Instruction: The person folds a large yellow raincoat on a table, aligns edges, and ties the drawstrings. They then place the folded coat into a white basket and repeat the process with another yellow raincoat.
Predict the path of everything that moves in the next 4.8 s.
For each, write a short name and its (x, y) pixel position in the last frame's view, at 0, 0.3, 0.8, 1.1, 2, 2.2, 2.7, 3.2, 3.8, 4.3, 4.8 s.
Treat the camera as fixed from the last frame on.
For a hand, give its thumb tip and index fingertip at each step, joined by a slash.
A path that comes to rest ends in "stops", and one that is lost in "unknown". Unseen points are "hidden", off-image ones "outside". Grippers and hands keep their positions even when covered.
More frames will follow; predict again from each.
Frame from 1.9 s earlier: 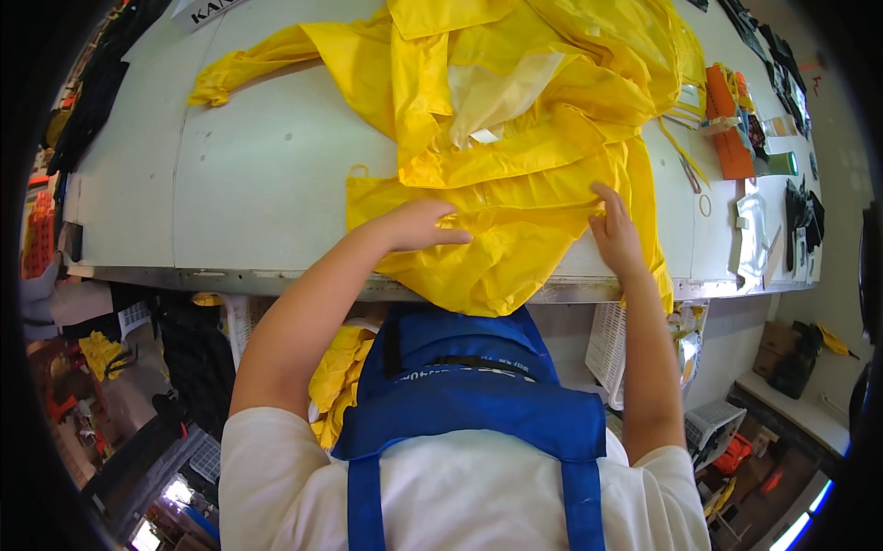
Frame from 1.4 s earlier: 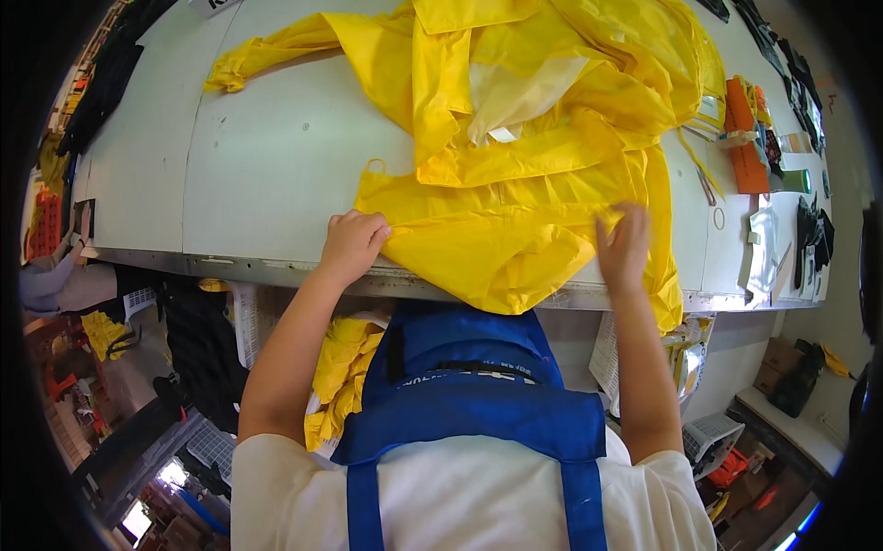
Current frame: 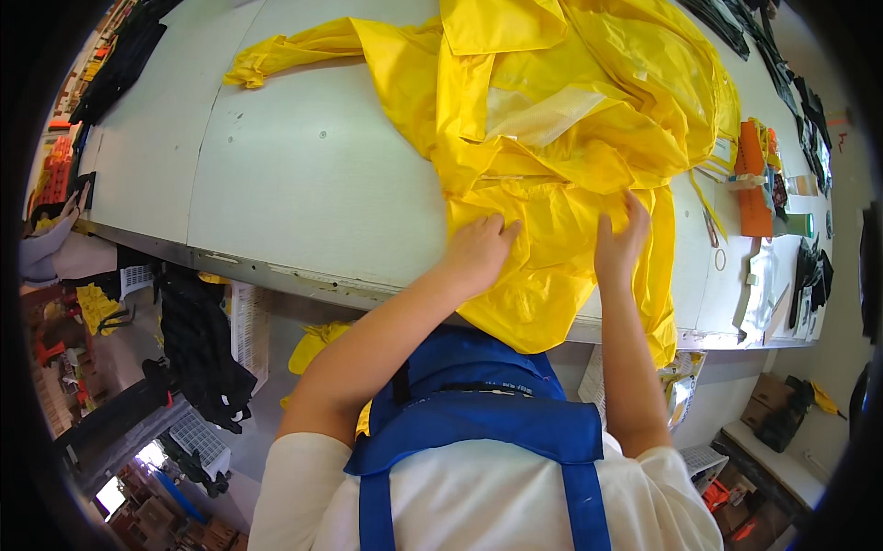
large yellow raincoat: (545, 117) (552, 118) (549, 118) (547, 118) (548, 90) (550, 88) (546, 85) (547, 78) (545, 69) (539, 86) (547, 93)
left hand: (509, 262)/(514, 224) (509, 277)/(526, 234) (507, 280)/(520, 236) (499, 295)/(520, 259) (488, 245)/(483, 236) (501, 237)/(491, 231) (481, 216)/(475, 199) (473, 197)/(467, 196) (470, 191)/(469, 177) (490, 217)/(492, 203) (530, 229)/(528, 203)
right hand: (610, 214)/(633, 192) (587, 251)/(596, 222) (530, 287)/(517, 247) (543, 320)/(525, 301) (515, 269)/(513, 249) (520, 248)/(518, 231) (529, 216)/(525, 200) (530, 207)/(533, 189) (540, 184)/(543, 178) (533, 215)/(537, 205) (572, 228)/(570, 201)

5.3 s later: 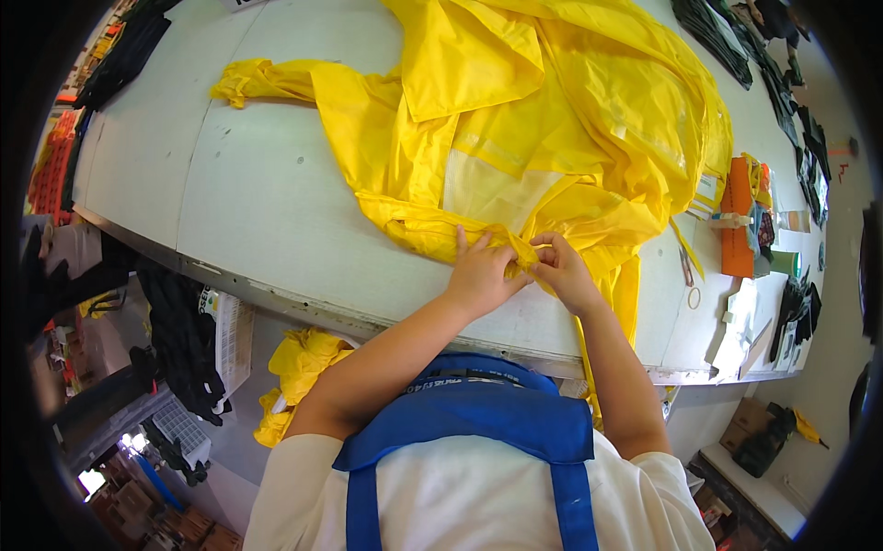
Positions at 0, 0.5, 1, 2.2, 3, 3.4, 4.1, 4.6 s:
left hand: (521, 272)/(514, 261) (506, 259)/(501, 254) (499, 269)/(494, 265) (505, 283)/(501, 273) (516, 283)/(511, 276) (515, 280)/(511, 279) (517, 285)/(509, 280) (505, 283)/(507, 273)
right hand: (533, 269)/(530, 246) (522, 275)/(529, 268) (514, 273)/(519, 269) (507, 279)/(511, 272) (520, 281)/(525, 276) (526, 289)/(532, 286) (523, 285)/(525, 282) (523, 285)/(525, 282)

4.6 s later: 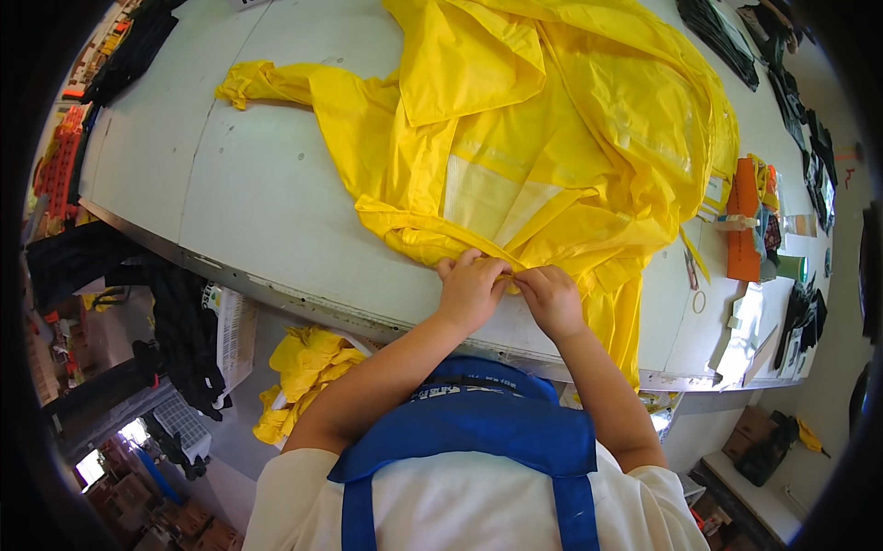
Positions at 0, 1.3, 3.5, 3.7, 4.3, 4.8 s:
large yellow raincoat: (517, 138) (521, 144) (544, 159) (485, 164) (509, 123) (530, 147)
left hand: (504, 282)/(505, 272) (523, 296)/(517, 293) (238, 124)/(205, 110) (393, 158)/(343, 132) (236, 78)/(209, 83) (444, 120)/(427, 110)
right hand: (522, 284)/(524, 281) (534, 297)/(539, 294) (685, 131)/(709, 132) (678, 132)/(691, 120) unknown

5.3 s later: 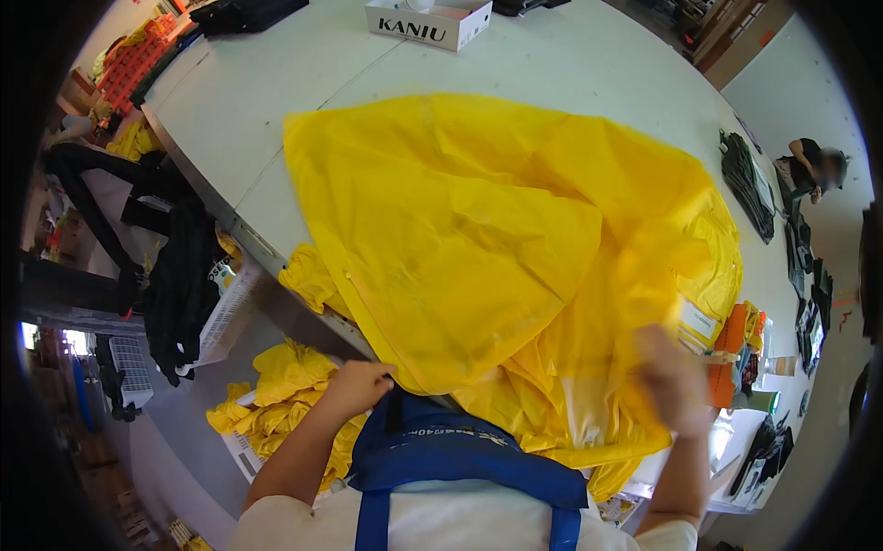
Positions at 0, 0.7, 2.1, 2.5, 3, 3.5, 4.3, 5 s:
large yellow raincoat: (504, 262) (460, 260) (428, 254) (412, 259) (441, 267) (485, 294) (542, 337) (583, 323)
left hand: (390, 387)/(395, 361) (475, 314)/(474, 301) (364, 253)/(361, 249) (411, 291)/(401, 284) (449, 316)/(434, 303) (425, 181)/(405, 207) (561, 254)/(589, 181) outside/(643, 12)
right hand: (635, 371)/(625, 336) (518, 308)/(513, 278) (419, 330)/(419, 327) (437, 301)/(451, 278) (453, 317)/(465, 291) (652, 385)/(655, 377) (577, 274)/(563, 290) (632, 359)/(615, 380)

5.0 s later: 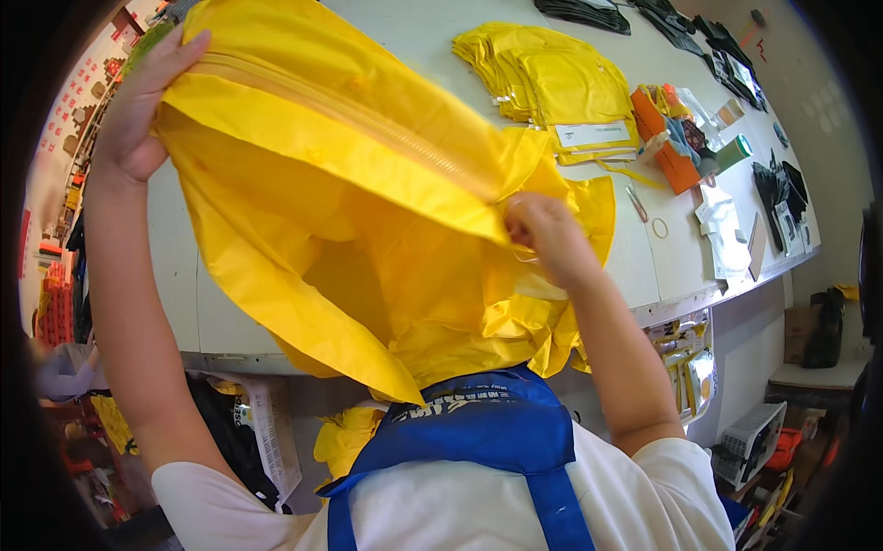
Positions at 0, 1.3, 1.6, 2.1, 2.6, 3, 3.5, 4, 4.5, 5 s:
large yellow raincoat: (393, 214) (391, 249) (387, 248) (359, 255) (346, 270) (346, 267) (345, 262) (396, 283) (386, 274) (379, 277)
left hand: (201, 33)/(242, 9) (176, 192)/(189, 175) (165, 198)/(179, 182) (174, 220)/(189, 201) (167, 217)/(183, 197) (168, 210)/(187, 186) (126, 213)/(139, 197) (219, 298)/(197, 279) (453, 322)/(452, 315) (459, 324)/(453, 322)
right hand: (512, 204)/(515, 232) (582, 254)/(589, 202) (555, 213)/(529, 177) (574, 263)/(571, 226) (431, 343)/(429, 328) (377, 263)/(378, 277) (582, 270)/(593, 272) (561, 310)/(560, 304) (551, 302)/(551, 305) (548, 302)/(548, 297)

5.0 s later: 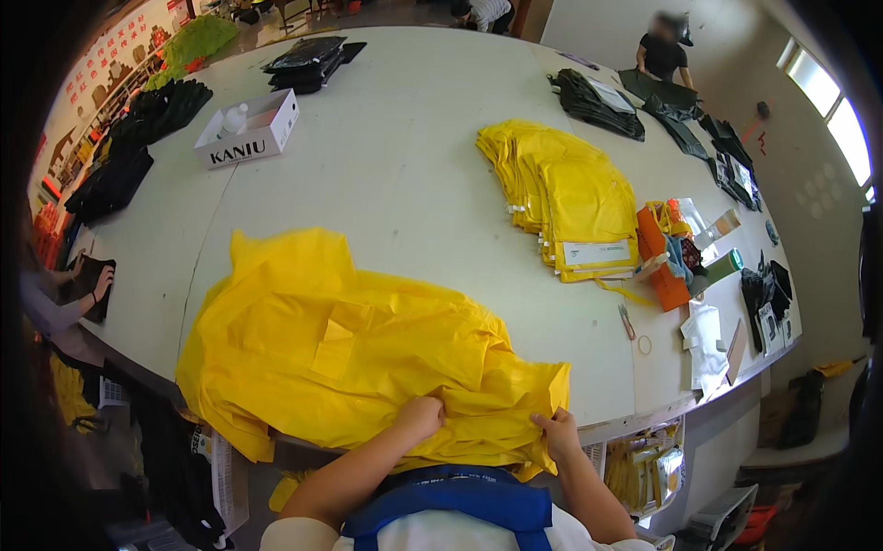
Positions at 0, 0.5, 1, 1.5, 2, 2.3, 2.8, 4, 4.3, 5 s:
large yellow raincoat: (375, 361) (382, 372) (385, 363) (388, 355) (355, 369) (336, 387) (370, 365) (377, 362) (374, 361) (383, 369)
left hand: (444, 418)/(438, 415) (346, 412)/(341, 405) (342, 411)/(341, 409) (348, 413)/(340, 406) (275, 435)/(274, 425) (307, 457)/(298, 446) (307, 426)/(283, 396) (295, 434)/(287, 430) (303, 439)/(289, 433) (311, 379)/(299, 348)
right hand: (533, 413)/(533, 407) (614, 339)/(622, 334) (427, 410)/(431, 406) (428, 414)/(436, 407) (449, 402)/(458, 395) (342, 448)/(327, 429) (322, 465)/(310, 457) (303, 435)/(305, 425) (304, 436)/(303, 427) (504, 302)/(512, 290)

